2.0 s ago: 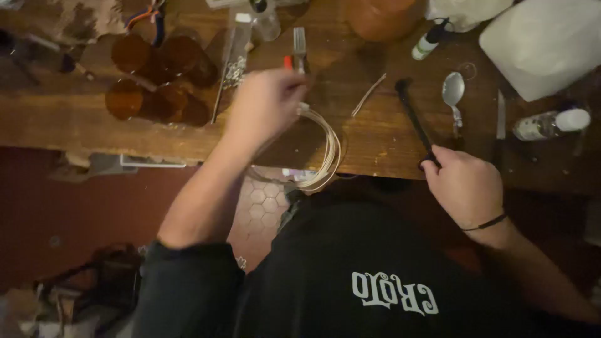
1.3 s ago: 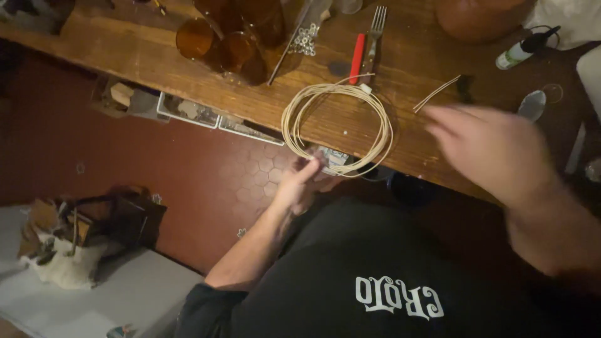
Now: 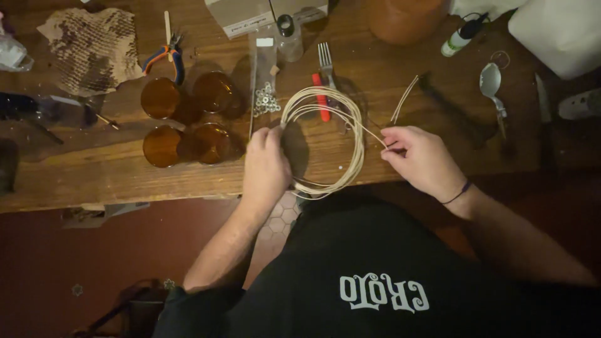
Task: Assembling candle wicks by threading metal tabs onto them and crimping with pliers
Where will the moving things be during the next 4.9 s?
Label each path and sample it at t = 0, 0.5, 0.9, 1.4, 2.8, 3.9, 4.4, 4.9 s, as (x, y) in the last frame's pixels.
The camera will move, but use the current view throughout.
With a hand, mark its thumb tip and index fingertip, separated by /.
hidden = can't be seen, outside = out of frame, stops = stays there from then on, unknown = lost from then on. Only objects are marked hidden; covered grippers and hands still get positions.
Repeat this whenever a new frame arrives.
short cut wick piece: (405, 99) (405, 99) (405, 99) (405, 99) (404, 90) (380, 126) stops
left hand: (278, 150)/(280, 127) (316, 122)/(315, 100) (404, 108)/(405, 104) (382, 95)/(382, 98) (377, 122)/(379, 124) (377, 139)/(381, 134) (377, 135)/(380, 133) (376, 133)/(381, 133)
right hand: (384, 155)/(381, 134) (416, 119)/(414, 114) (427, 102)/(426, 96) (396, 123)/(399, 122) (401, 117)/(401, 120) (382, 119)/(381, 113) (384, 115)/(382, 111) (388, 107)/(386, 105)

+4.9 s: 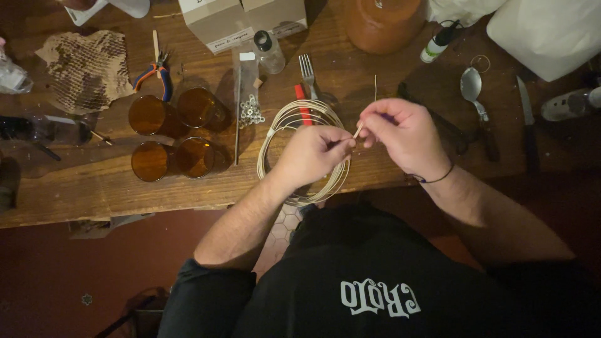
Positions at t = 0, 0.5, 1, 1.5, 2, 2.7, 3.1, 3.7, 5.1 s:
coil of cream wick cord: (303, 152) (311, 162) (308, 162) (303, 164) (296, 167) (298, 167) (304, 164) (302, 165) (307, 158)
black wick trimmer scissors: (439, 122) (439, 122) (427, 119) (429, 118) (432, 110) (394, 112) (393, 105) (392, 106) (437, 158)
short cut wick piece: (358, 132) (357, 105) (337, 75) (324, 73) (317, 78) (333, 85) (340, 81) (339, 81) (366, 99)
left hand: (352, 143)/(358, 143) (355, 123)/(349, 130) (342, 88)/(342, 98) (333, 85)/(333, 92) (328, 90)/(326, 98) (341, 99)/(337, 107) (347, 97)/(340, 105) (342, 95)/(335, 109) (348, 109)/(351, 117)
right hand: (364, 117)/(362, 116) (369, 86)/(363, 88) (456, 141)/(456, 135) (468, 144)/(465, 122) (490, 125)/(481, 121) (457, 105)/(430, 95) (454, 97)/(427, 89) (443, 102)/(427, 99) (483, 189)/(463, 175)

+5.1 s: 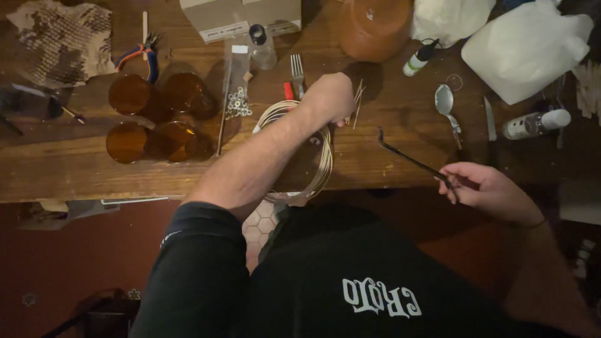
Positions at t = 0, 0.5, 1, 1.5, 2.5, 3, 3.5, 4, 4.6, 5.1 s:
black wick trimmer scissors: (415, 162) (415, 146) (395, 138) (395, 138) hidden hidden hidden hidden hidden hidden
short cut wick piece: (355, 100) (358, 101) (361, 142) (299, 155) (321, 102) (323, 94) (318, 97) (314, 101) (315, 90) (315, 88)
short cut wick piece: (358, 94) (355, 107) stops
left hand: (337, 110)/(339, 118) (347, 98)/(350, 111) (337, 148)/(345, 153) (277, 165)/(278, 160) (313, 108)/(318, 110) (315, 103)/(320, 104) (313, 108)/(319, 109) (308, 109)/(315, 115) (295, 100)/(303, 108) (292, 102)/(299, 102)
right hand: (454, 194)/(437, 181) (429, 180)/(440, 158) (387, 168)/(393, 133) (319, 148)/(318, 147) (334, 100)/(327, 92) (324, 97)/(326, 80) (321, 96)/(323, 82) (317, 91)/(319, 88) (322, 79)/(323, 82) (331, 74)/(327, 74)

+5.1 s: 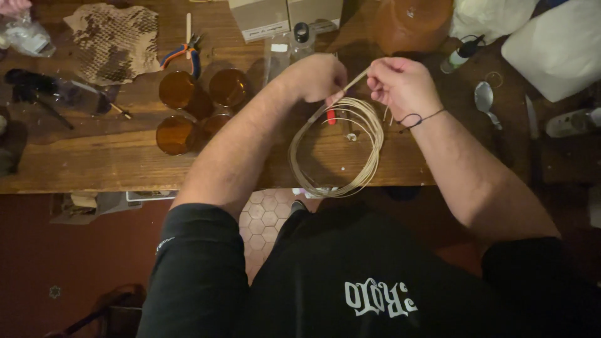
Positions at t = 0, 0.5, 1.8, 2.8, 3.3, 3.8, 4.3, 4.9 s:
black wick trimmer scissors: hidden (448, 133) (384, 120) (380, 120) (427, 167) (469, 136) stops
short cut wick piece: (354, 83) (348, 82) (349, 91) (348, 88) (366, 78) (418, 98) stops
short cut wick piece: hidden hidden hidden hidden (367, 76) (419, 96) stops
left hand: (329, 96)/(336, 97) (325, 101)/(325, 109) (332, 107)/(337, 104) (332, 108)/(336, 104) (338, 98)/(347, 103) (397, 112)/(396, 114) (401, 125)/(399, 128) (386, 199)/(386, 192)
right hand: (372, 68)/(367, 68) (487, 143)/(488, 140) (416, 134)/(401, 126) (409, 129)/(400, 126) (465, 182)/(455, 180) (481, 176)/(480, 168) (483, 175)/(480, 164) (486, 165)/(491, 152)

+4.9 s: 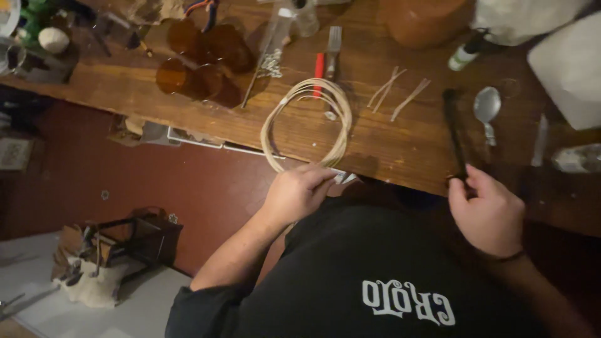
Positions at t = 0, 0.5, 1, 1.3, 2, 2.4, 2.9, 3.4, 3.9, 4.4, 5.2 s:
coil of cream wick cord: (306, 128) (311, 130) (309, 129) (306, 129) (309, 129) (302, 130) (294, 131) (293, 131) (293, 120) (288, 120) (282, 115)
black wick trimmer scissors: (456, 141) (463, 138) (436, 122) stops
left hand: (332, 181)/(335, 174) (266, 135)/(265, 123) (281, 111)/(275, 88) (284, 107)/(284, 84) (285, 96)/(285, 85) (272, 87)/(275, 81) (260, 87)/(263, 84) (260, 86)/(261, 81) (263, 87)/(265, 81) (340, 154)/(342, 137) (329, 136)/(324, 136)
right hand: (461, 180)/(470, 166) (477, 182)/(489, 160) (320, 105)/(319, 101) (328, 83)/(333, 78) (330, 112)/(339, 100) (323, 119)/(335, 116) (328, 128)/(337, 123) (323, 128)/(332, 122) (368, 124)/(364, 119) (356, 146)/(361, 141) (410, 97)/(403, 99)

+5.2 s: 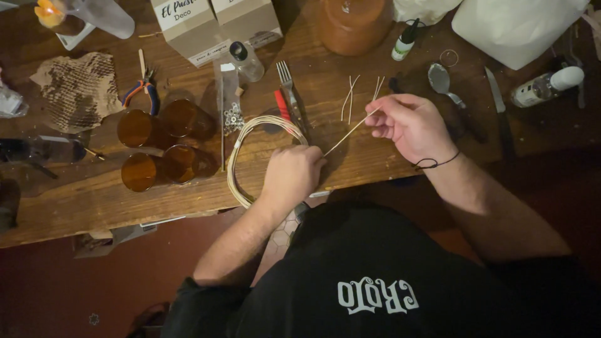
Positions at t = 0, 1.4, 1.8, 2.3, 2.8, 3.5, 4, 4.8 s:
black wick trimmer scissors: (396, 89) (396, 89) (396, 89) hidden hidden hidden hidden (426, 109)
short cut wick piece: (378, 89) (378, 98) (371, 97) (366, 118) (354, 123) (352, 117) (353, 114) (333, 93)
left hand: (321, 162)/(316, 164) (325, 122)/(328, 117) (335, 117)/(337, 109) (355, 128)/(361, 126) (356, 121)/(361, 119) (349, 125)/(354, 121) (345, 135)/(350, 131) (334, 111)/(330, 117)
right hand: (382, 99)/(375, 102) (370, 125)/(377, 123) (390, 118)/(393, 114) (376, 111)/(374, 104) (353, 106)/(357, 102) (349, 108)/(352, 100) (356, 93)/(361, 89) (450, 133)/(455, 129)

